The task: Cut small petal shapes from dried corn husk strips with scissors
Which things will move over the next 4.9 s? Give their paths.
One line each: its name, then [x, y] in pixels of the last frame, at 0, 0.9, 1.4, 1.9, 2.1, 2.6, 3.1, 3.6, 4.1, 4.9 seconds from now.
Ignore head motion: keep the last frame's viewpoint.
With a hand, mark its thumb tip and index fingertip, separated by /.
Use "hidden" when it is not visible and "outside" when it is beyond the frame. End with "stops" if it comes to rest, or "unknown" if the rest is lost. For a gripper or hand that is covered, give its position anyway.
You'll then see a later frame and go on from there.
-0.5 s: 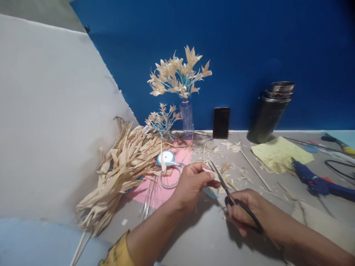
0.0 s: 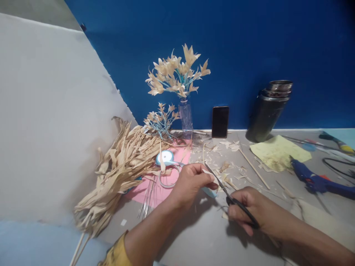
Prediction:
black-handled scissors: [225, 191] [251, 173] [260, 175] [257, 179] [253, 178] [256, 174] [254, 176] [253, 177] [258, 174] [245, 174]
small corn husk petal: [211, 176] [226, 187] [232, 194] [233, 201] [227, 195] [226, 189] [233, 195] [232, 198] [235, 195] [223, 182]
left hand: [216, 178]/[209, 181] [238, 193]/[228, 190] [228, 189]/[229, 196] [230, 195]/[227, 200] [237, 198]/[231, 197] [239, 201]/[231, 194] [232, 194]/[233, 197] [231, 190]/[232, 198] [233, 194]/[230, 196] [232, 187]/[223, 188]
right hand: [222, 210]/[246, 227] [227, 192]/[233, 187] [231, 194]/[241, 194] [231, 205]/[243, 198] [230, 201]/[241, 195] [229, 194]/[241, 195] [230, 199]/[241, 195] [232, 203]/[242, 196] [234, 197]/[243, 193] [225, 190]/[232, 184]

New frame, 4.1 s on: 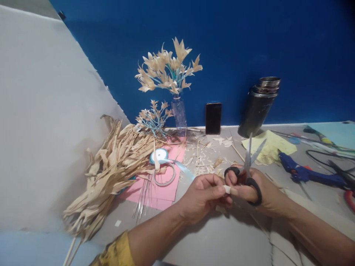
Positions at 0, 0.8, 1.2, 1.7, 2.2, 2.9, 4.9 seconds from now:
black-handled scissors: [247, 168] [236, 169] [232, 170] [234, 169] [246, 162] [249, 150] hidden
small corn husk petal: [227, 189] [215, 178] [215, 178] [214, 181] [213, 175] [224, 139] hidden
left hand: [224, 188]/[222, 191] [224, 182]/[216, 183] [222, 182]/[214, 183] [220, 183]/[212, 185] [218, 176]/[215, 180] [227, 140]/[224, 141] [230, 180]/[236, 180]
right hand: [226, 191]/[234, 187] [217, 185]/[224, 179] [216, 187]/[222, 181] [219, 185]/[222, 180] [230, 180]/[230, 177] [236, 161]/[237, 160] unknown

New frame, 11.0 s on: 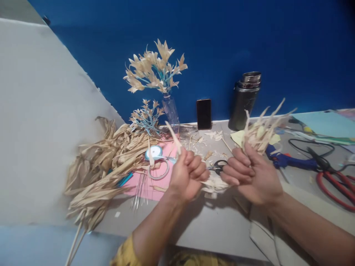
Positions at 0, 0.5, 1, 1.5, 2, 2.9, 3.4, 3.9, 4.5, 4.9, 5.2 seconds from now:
dried corn husk with broad pale leaf: [252, 148] [229, 156] [210, 158] [228, 157] [255, 165] [192, 149] [209, 140] [201, 148] [208, 157] [201, 170] [205, 182]
dried corn stalk stub: [176, 140] [66, 168] hidden hidden hidden hidden hidden hidden hidden hidden hidden
torn bunch of outer corn husks: hidden hidden [191, 147] [188, 174] hidden hidden hidden hidden hidden hidden hidden
narrow corn husk leaf: hidden hidden hidden hidden hidden [182, 143] [117, 150] [124, 151] stops
left hand: [185, 145]/[187, 166] [153, 199]/[151, 219] [208, 171]/[206, 171] [186, 160]/[193, 173] unknown
right hand: [240, 142]/[248, 167] [247, 142]/[225, 157] [212, 164]/[202, 155] [220, 150]/[221, 158] [231, 163]/[242, 180] [195, 160]/[202, 161] [205, 150]/[210, 154] [206, 153]/[213, 157] [210, 147]/[218, 159] [201, 159]/[208, 168] [201, 155]/[203, 164]

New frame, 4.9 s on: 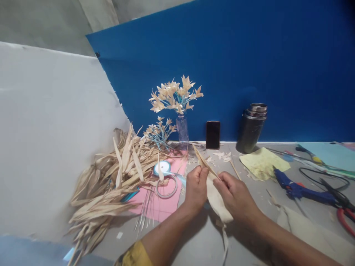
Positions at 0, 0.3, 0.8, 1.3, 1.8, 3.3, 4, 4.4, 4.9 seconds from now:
dried corn husk with broad pale leaf: [215, 192] [220, 206] [228, 204] [223, 216] [234, 221] [235, 231] [226, 201] [217, 192] [215, 172]
left hand: [207, 168]/[206, 179] [210, 175]/[211, 180] [215, 175]/[216, 182] [212, 175]/[213, 176] [217, 179]/[215, 183] [230, 190]/[221, 194] [223, 183]/[219, 187] [213, 178]/[213, 187] [221, 185]/[218, 190]
right hand: [215, 180]/[222, 191] [215, 176]/[217, 186] [219, 174]/[225, 183] [216, 178]/[218, 186] [219, 178]/[223, 184] [220, 176]/[228, 183] [221, 177]/[228, 186] [218, 178]/[223, 188] [221, 175]/[224, 183]

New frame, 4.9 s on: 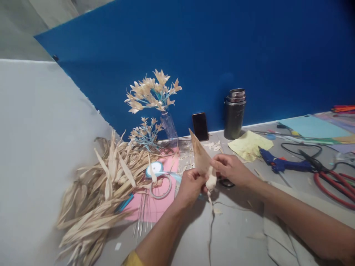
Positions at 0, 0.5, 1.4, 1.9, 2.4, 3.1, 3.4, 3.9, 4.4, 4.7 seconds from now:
black-handled scissors: [217, 181] [217, 181] [215, 183] [216, 196] [218, 218] [216, 231] [221, 238] [221, 247] [225, 188] [222, 176]
dried corn husk with broad pale leaf: [204, 164] [194, 191] [183, 228] [167, 221] [179, 227] [185, 243] [190, 244] outside [216, 226] outside
left hand: [211, 175]/[210, 181] [206, 175]/[203, 175] [187, 215]/[183, 199] [174, 204]/[168, 188] [184, 206]/[182, 184] [193, 226]/[188, 194] [197, 233]/[191, 198] [202, 252]/[195, 206] [221, 226]/[220, 232] outside
right hand: [210, 166]/[214, 173] [214, 170]/[212, 172] [232, 182]/[226, 182] unknown

